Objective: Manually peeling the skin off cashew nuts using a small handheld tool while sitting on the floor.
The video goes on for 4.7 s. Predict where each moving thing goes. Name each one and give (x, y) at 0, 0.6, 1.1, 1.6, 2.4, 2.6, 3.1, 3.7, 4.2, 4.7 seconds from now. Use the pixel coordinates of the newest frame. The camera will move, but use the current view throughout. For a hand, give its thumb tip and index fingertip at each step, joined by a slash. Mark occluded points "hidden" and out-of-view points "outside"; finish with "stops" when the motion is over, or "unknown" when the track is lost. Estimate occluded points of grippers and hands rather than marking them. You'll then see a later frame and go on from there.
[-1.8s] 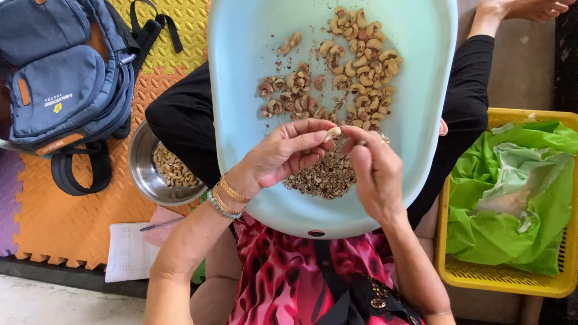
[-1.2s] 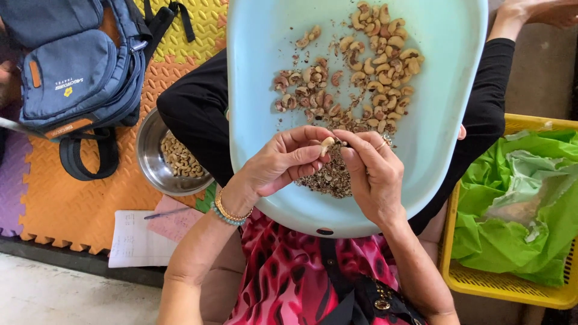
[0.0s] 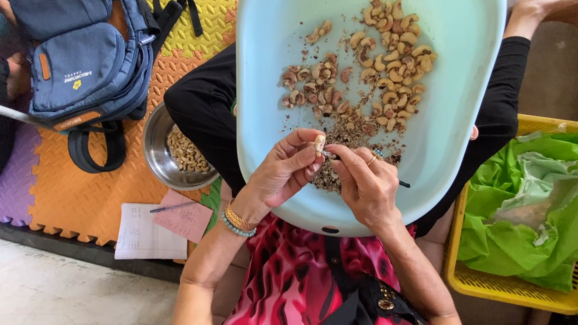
small black-handled peeling knife: (331, 156) (332, 156) (333, 156) (332, 157) (335, 157) (332, 159) (346, 158) (340, 161) (336, 157) (333, 158)
cashew nut: (320, 144) (321, 145) (320, 147) (319, 150) (320, 154) (319, 151) (320, 152) (326, 151) (324, 153) (323, 162)
left hand: (315, 149)/(321, 134) (316, 152)/(323, 138) (316, 154)/(321, 141) (314, 157)/(321, 144) (315, 157)/(322, 143) (313, 155)/(319, 141) (320, 160)/(318, 144) (319, 159)/(318, 144) (318, 163)/(316, 146) (317, 163)/(317, 154)

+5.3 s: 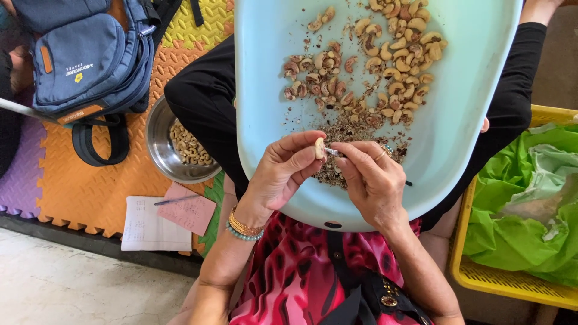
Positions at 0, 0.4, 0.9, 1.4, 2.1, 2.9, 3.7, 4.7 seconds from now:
small black-handled peeling knife: (333, 153) (328, 157) (336, 147) (330, 155) (329, 152) (338, 141) (325, 152) (327, 152)
right hand: (343, 155)/(335, 144) (336, 160)/(331, 150) (343, 150)/(338, 140) (337, 159)/(332, 148) (335, 156)/(331, 146) (343, 147)/(338, 136) (331, 156)/(327, 147) (334, 155)/(328, 146)

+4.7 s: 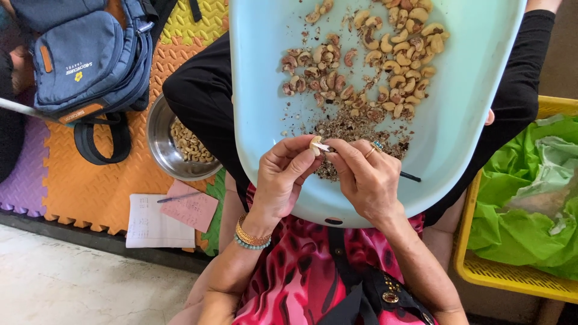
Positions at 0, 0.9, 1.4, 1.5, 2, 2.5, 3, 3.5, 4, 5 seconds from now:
small black-handled peeling knife: (326, 148) (425, 170) (471, 169) (469, 168) (465, 166) (454, 161) (406, 140) (403, 149) (400, 151) (424, 140)
cashew nut: hidden hidden hidden hidden hidden (406, 117) (374, 143) (376, 146) (372, 146) (354, 132)
left hand: (313, 152)/(312, 137) (227, 158)/(229, 140) (149, 122)/(117, 114) (175, 104)/(146, 86) (392, 111)/(396, 110) (401, 128)/(401, 127) (370, 147)/(380, 141) (368, 152)/(381, 142) (363, 152)/(374, 146) (359, 147)/(360, 125)
right hand: (333, 151)/(328, 142) (430, 166)/(401, 173) (500, 173)/(478, 152) (498, 171)/(475, 151) (490, 169)/(468, 147) (479, 160)/(458, 140) (385, 140)/(385, 134) (379, 143)/(379, 140) (375, 146)/(370, 141) (401, 131)/(390, 125)

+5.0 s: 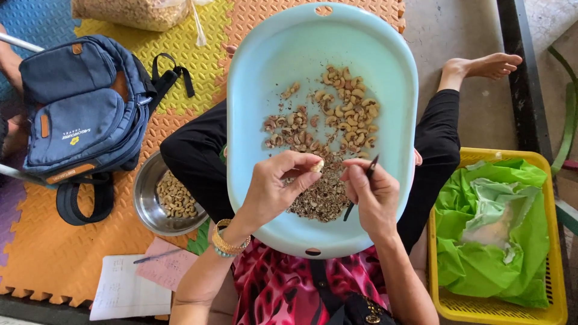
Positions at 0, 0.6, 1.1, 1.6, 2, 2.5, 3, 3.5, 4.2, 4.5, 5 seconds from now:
small black-handled peeling knife: (368, 173) (406, 176) (400, 180) (399, 180) (374, 175) (350, 180) (324, 178) (323, 179) (323, 178) (320, 179) (318, 179)
cashew nut: hidden hidden hidden hidden (342, 153) (321, 166) (314, 168) (315, 171) (314, 170) (312, 172) (309, 173)
left hand: (321, 176)/(320, 161) (158, 184)/(143, 175) (345, 142)/(351, 139) (341, 141)/(349, 136) (343, 153)/(351, 147) (321, 179)/(327, 159) (311, 180)/(318, 160) (313, 182)/(320, 161) (312, 181)/(318, 162) (311, 183)/(316, 164) (309, 184)/(313, 165)
right hand: (352, 168)/(344, 164) (401, 164)/(392, 160) (396, 167)/(387, 162) (394, 168)/(387, 161) (357, 167)/(356, 161) (329, 177)/(325, 170) (329, 182)/(321, 171) (327, 181)/(322, 171) (326, 180)/(324, 171) (323, 180)/(320, 172) (320, 180)/(318, 172)

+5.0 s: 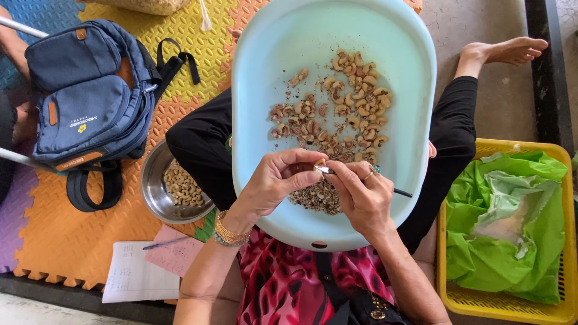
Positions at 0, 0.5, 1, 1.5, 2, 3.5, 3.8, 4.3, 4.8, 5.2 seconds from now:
small black-handled peeling knife: (329, 171) (333, 167) (360, 162) (347, 163) (366, 156) (393, 162) (388, 141) (351, 152) (339, 161) (331, 164)
cashew nut: hidden hidden hidden hidden hidden hidden (365, 118) (341, 151) (330, 158) (324, 151)
left hand: (319, 176)/(324, 155) (318, 175)/(321, 155) (302, 162)/(317, 149) (319, 172)/(320, 156) (269, 159)/(269, 153) (339, 105)/(346, 101) (359, 124)/(362, 120) (332, 154)/(339, 144) (327, 163)/(329, 144) (319, 160)/(318, 142)
right hand: (331, 172)/(329, 164) (338, 169)/(335, 160) (355, 158)/(348, 153) (348, 164)/(339, 160) (373, 156)/(363, 151) (406, 145)/(394, 138) (391, 145)/(379, 137) (351, 153)/(346, 141) (343, 164)/(340, 153) (339, 169)/(335, 160)

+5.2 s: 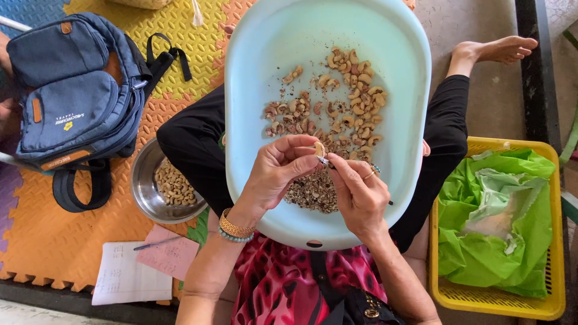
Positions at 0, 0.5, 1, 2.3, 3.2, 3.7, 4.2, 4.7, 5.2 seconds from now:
small black-handled peeling knife: (327, 162) (326, 163) (319, 164) (324, 160) (316, 169) (323, 157) (317, 169) stops
cashew nut: (320, 149) (319, 151) (311, 153) (307, 162) (308, 158) (310, 168) (310, 161) (309, 162) (305, 166)
left hand: (315, 158)/(314, 140) (316, 160)/(313, 143) (307, 164)/(307, 146) (300, 169)/(304, 154) (305, 167)/(306, 153) (307, 177)/(310, 161) (305, 170)/(310, 156) (305, 171)/(308, 157) (304, 174)/(305, 158)
right hand: (336, 167)/(331, 158) (335, 167)/(331, 157) (327, 168)/(322, 159) (332, 164)/(325, 154) (323, 172)/(318, 163) (332, 160)/(325, 152) (327, 175)/(321, 165) stops

